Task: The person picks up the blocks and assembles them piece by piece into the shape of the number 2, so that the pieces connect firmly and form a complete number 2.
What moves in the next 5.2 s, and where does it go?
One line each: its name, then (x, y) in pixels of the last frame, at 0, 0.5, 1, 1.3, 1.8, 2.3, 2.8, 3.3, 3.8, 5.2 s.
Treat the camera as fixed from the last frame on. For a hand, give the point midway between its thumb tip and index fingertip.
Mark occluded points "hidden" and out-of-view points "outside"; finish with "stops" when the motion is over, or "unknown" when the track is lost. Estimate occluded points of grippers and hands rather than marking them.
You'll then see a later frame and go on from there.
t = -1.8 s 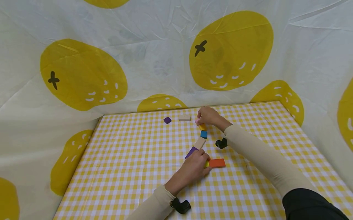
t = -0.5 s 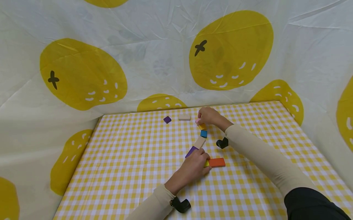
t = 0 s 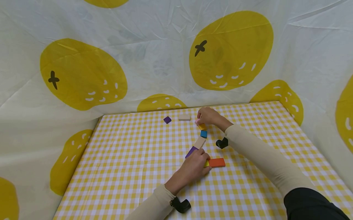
right hand: (201, 121) (201, 120) (196, 116) (192, 116) (188, 117) (187, 117) (190, 117) stops

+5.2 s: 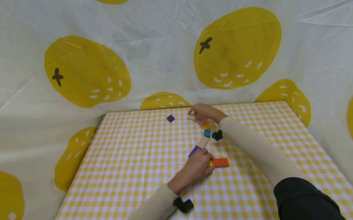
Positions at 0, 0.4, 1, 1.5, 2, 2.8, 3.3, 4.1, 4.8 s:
right hand: (195, 117) (195, 117) (195, 118) (195, 118) (195, 117) (183, 115) (174, 115) (174, 120) (179, 119)

